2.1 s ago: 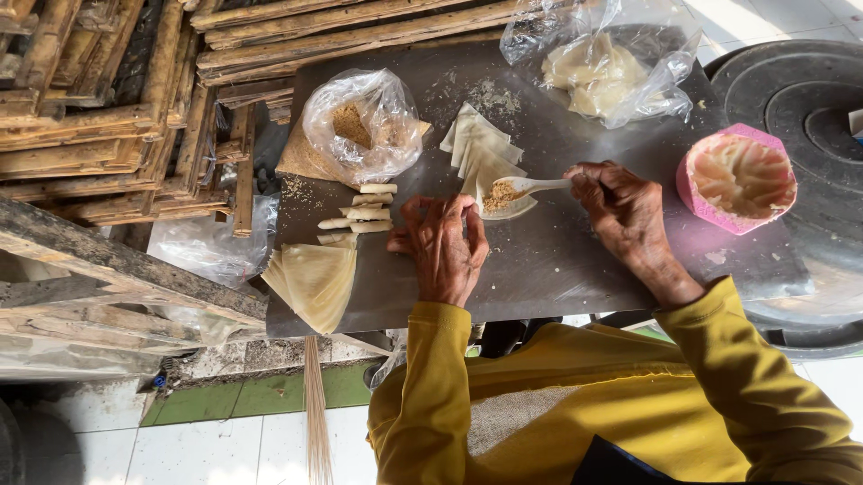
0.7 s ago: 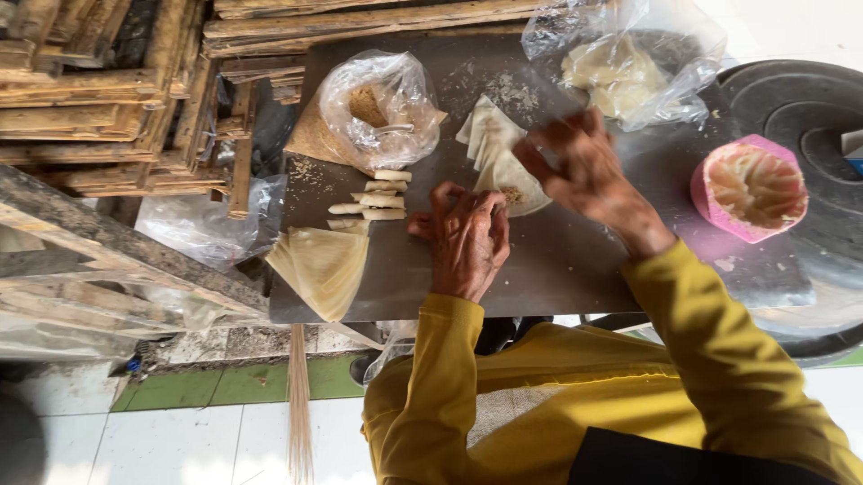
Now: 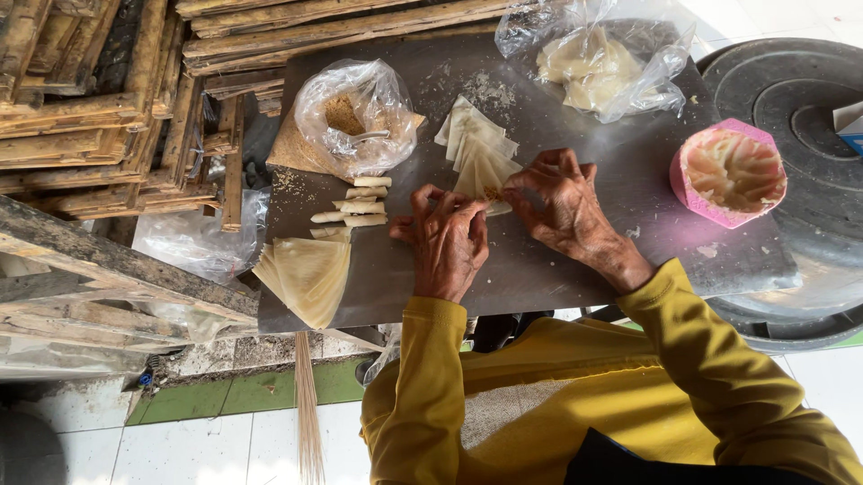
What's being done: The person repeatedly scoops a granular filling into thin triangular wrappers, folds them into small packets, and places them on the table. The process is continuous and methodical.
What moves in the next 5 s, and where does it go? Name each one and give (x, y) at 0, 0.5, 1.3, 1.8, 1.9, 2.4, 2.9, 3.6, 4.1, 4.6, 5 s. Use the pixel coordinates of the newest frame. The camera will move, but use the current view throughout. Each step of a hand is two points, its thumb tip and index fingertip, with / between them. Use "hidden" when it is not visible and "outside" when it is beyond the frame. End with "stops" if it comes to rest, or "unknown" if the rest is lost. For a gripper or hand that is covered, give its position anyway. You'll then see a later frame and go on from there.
left hand: (479, 219)/(483, 206) (475, 210)/(477, 203) (478, 197)/(474, 192) (481, 199)/(481, 193) (480, 197)/(481, 193) (480, 199)/(482, 189) (480, 194)/(480, 188) (478, 199)/(477, 188) (486, 199)/(476, 190) (484, 197)/(477, 188) (481, 189)/(476, 189)
right hand: (509, 201)/(507, 192) (493, 217)/(487, 192) (498, 202)/(487, 191) (493, 202)/(490, 191) (495, 202)/(489, 194) (500, 205)/(489, 189) (506, 200)/(491, 184) (500, 197)/(490, 185) stops

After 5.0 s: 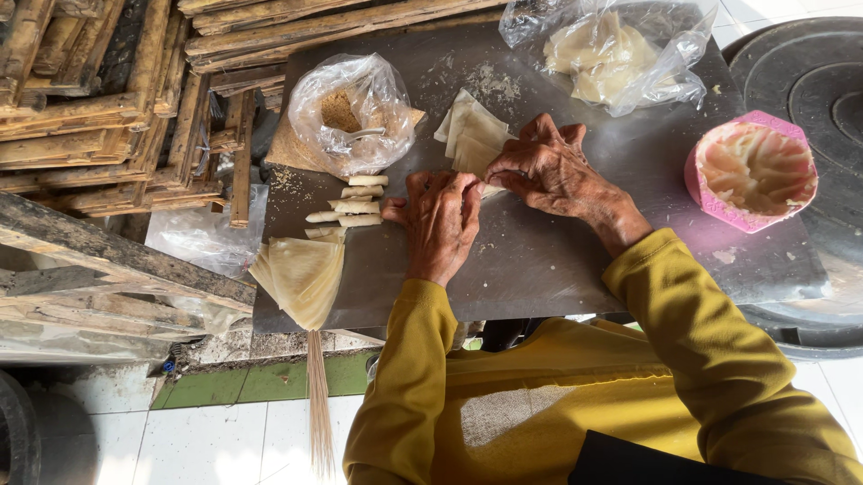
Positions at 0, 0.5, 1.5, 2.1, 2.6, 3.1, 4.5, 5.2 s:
left hand: (480, 187)/(475, 186) (477, 188)/(477, 182) (480, 190)/(478, 181) (480, 190)/(477, 182) (474, 193)/(474, 182) (474, 183)/(473, 180) (475, 186)/(473, 179) (467, 192)/(467, 169)
right hand: (496, 190)/(490, 182) (491, 191)/(489, 179) (522, 195)/(502, 175) (521, 187)/(504, 180) (492, 193)/(486, 173) (499, 187)/(488, 179) (493, 190)/(482, 172) (487, 186)/(478, 168)

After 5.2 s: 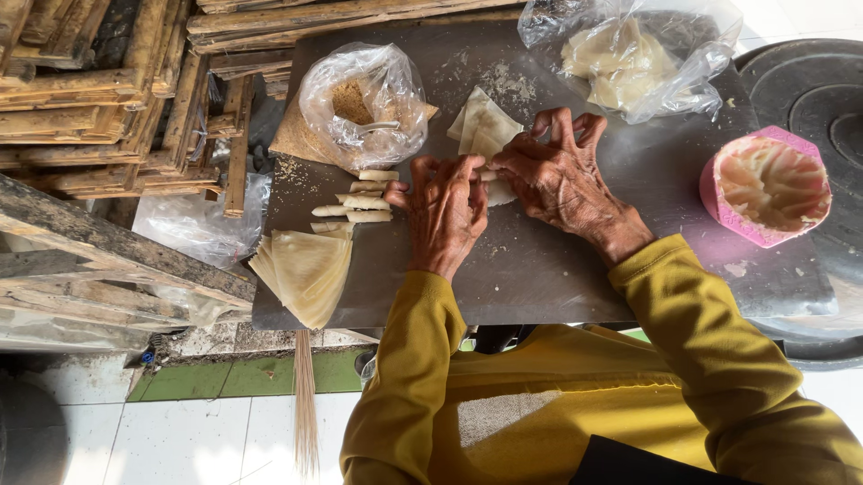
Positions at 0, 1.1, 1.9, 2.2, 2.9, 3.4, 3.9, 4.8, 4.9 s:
thin triangular wrapper: (485, 174) (489, 170) (486, 167) (480, 163) (478, 154) (500, 96) hidden hidden hidden
left hand: (479, 187)/(481, 164) (485, 189)/(481, 181) (476, 188)/(478, 174) (471, 193)/(470, 156) (474, 195)/(468, 155) (476, 194)/(464, 152) (468, 178)/(448, 146) (479, 202)/(475, 171) (489, 213)/(484, 184)
right hand: (500, 182)/(493, 163) (500, 184)/(495, 169) (513, 174)/(491, 161) (511, 189)/(483, 157) (501, 172)/(483, 148) (502, 113)/(501, 104) (352, 196)/(349, 181) (533, 211)/(529, 196) (531, 215)/(528, 199)

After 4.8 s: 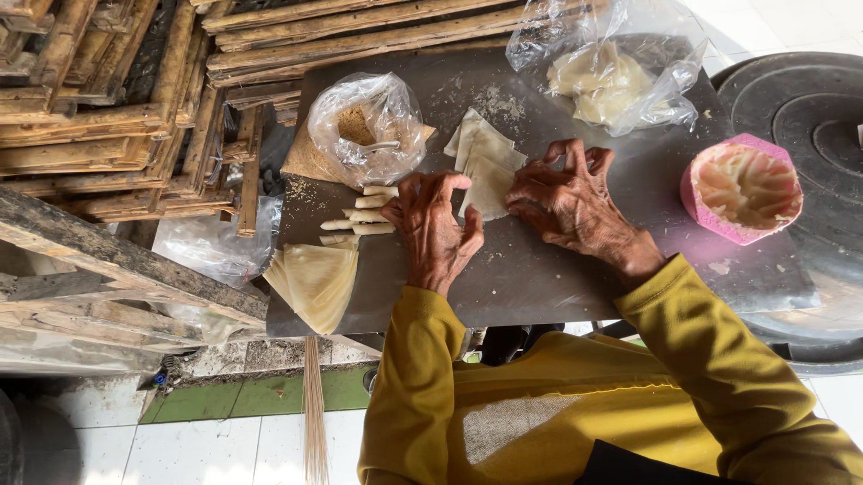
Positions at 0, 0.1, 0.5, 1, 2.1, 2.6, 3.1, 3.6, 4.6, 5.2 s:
thin triangular wrapper: (489, 191) (489, 190) (494, 192) (493, 202) (567, 168) (588, 197) (561, 175) (593, 211) (553, 192) (565, 261)
thin triangular wrapper: hidden hidden hidden (510, 221) (510, 221) (521, 217) (515, 211) (520, 214) (511, 198) (500, 198)
left hand: (467, 213)/(463, 184) (478, 223)/(471, 196) (477, 218)/(480, 203) (488, 245)/(473, 202) (485, 241)/(483, 190) (502, 237)/(517, 205) (500, 222)/(506, 201) (509, 225)/(509, 220) (495, 193)/(493, 193) (493, 192)/(488, 187)
right hand: (518, 219)/(514, 206) (517, 223)/(513, 208) (529, 207)/(518, 192) (522, 210)/(527, 193) (588, 152)/(596, 141) (608, 182)/(615, 168) (590, 169)/(595, 155) (617, 200)/(616, 188) (584, 220)/(583, 203) (600, 260)/(596, 237)

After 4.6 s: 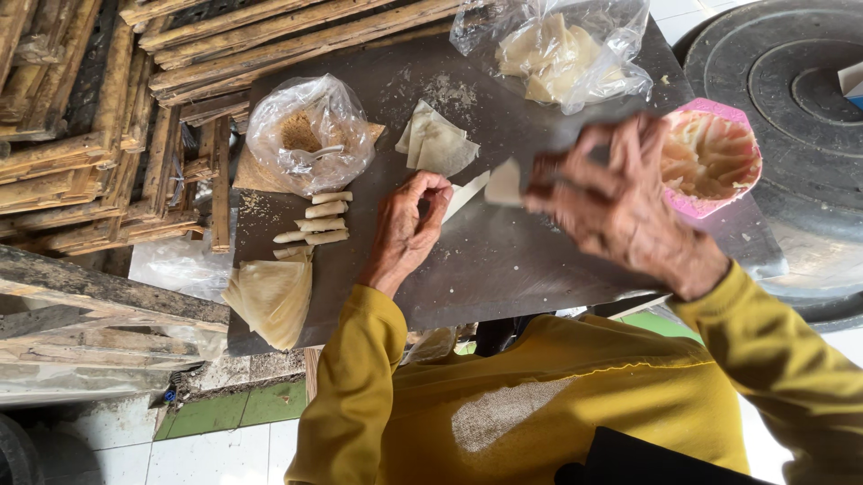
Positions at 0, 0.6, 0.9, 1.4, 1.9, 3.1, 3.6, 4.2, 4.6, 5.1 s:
white plastic spoon: (326, 150) (326, 150) (326, 150) (326, 150) (326, 150) (326, 150) (326, 150) (326, 150) (316, 144) (304, 137)
thin triangular wrapper: (504, 185) (527, 254) stops
thin triangular wrapper: (465, 195) (451, 197) (466, 220) (467, 209) (436, 189) (411, 228) (430, 211) (455, 177) stops
left hand: (449, 191)/(448, 191) (443, 192)/(439, 187) (461, 203)/(459, 201) (434, 175)/(435, 175) (397, 171)/(402, 130) (347, 262)/(329, 219) (342, 262)/(323, 216) (348, 250)/(331, 220) (352, 245)/(333, 220) (349, 245)/(326, 220)
right hand: (533, 212)/(529, 195) (555, 252)/(548, 229) (493, 208)/(472, 181) (513, 227)/(500, 208) (552, 249)/(543, 234) (383, 196)/(377, 194) (435, 200)/(445, 187) (461, 167)/(464, 148) (323, 142)/(347, 156) (313, 124)/(301, 131)

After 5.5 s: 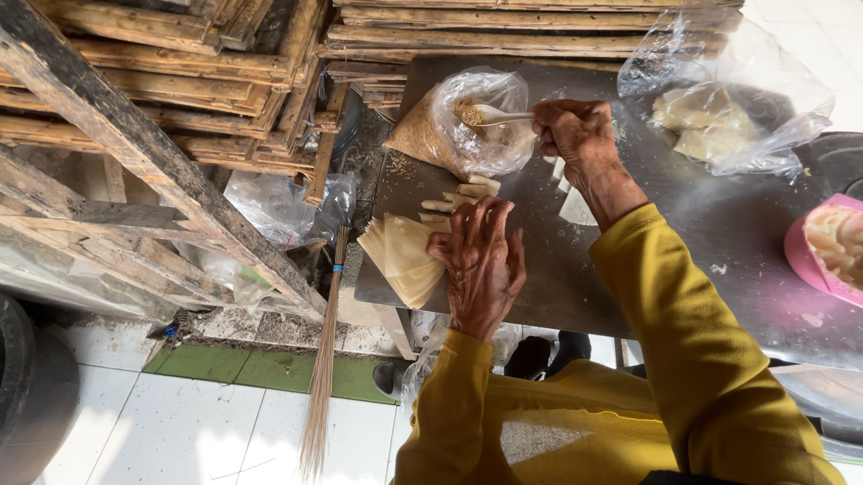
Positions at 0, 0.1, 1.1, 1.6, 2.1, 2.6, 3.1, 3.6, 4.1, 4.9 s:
white plastic spoon: (502, 116) (504, 120) (625, 173) (731, 305) (725, 308) (734, 306) (683, 234) (532, 139) stops
left hand: (517, 234)/(505, 205) (518, 235)/(504, 206) (524, 229)/(516, 204) (653, 329)/(664, 301) (654, 320)/(663, 313) (653, 317)/(661, 308) (639, 314)/(645, 299) (639, 303)/(635, 294) (663, 311)/(671, 307) (673, 333)/(679, 308)
right hand: (537, 110)/(529, 109) (542, 116)/(534, 113) (693, 188)/(681, 184) (800, 329)/(782, 320) (799, 341)/(790, 321) (789, 342)/(793, 326) (749, 260)/(743, 250) (592, 134)/(594, 166) (724, 321)/(734, 306) (702, 331)/(712, 305)

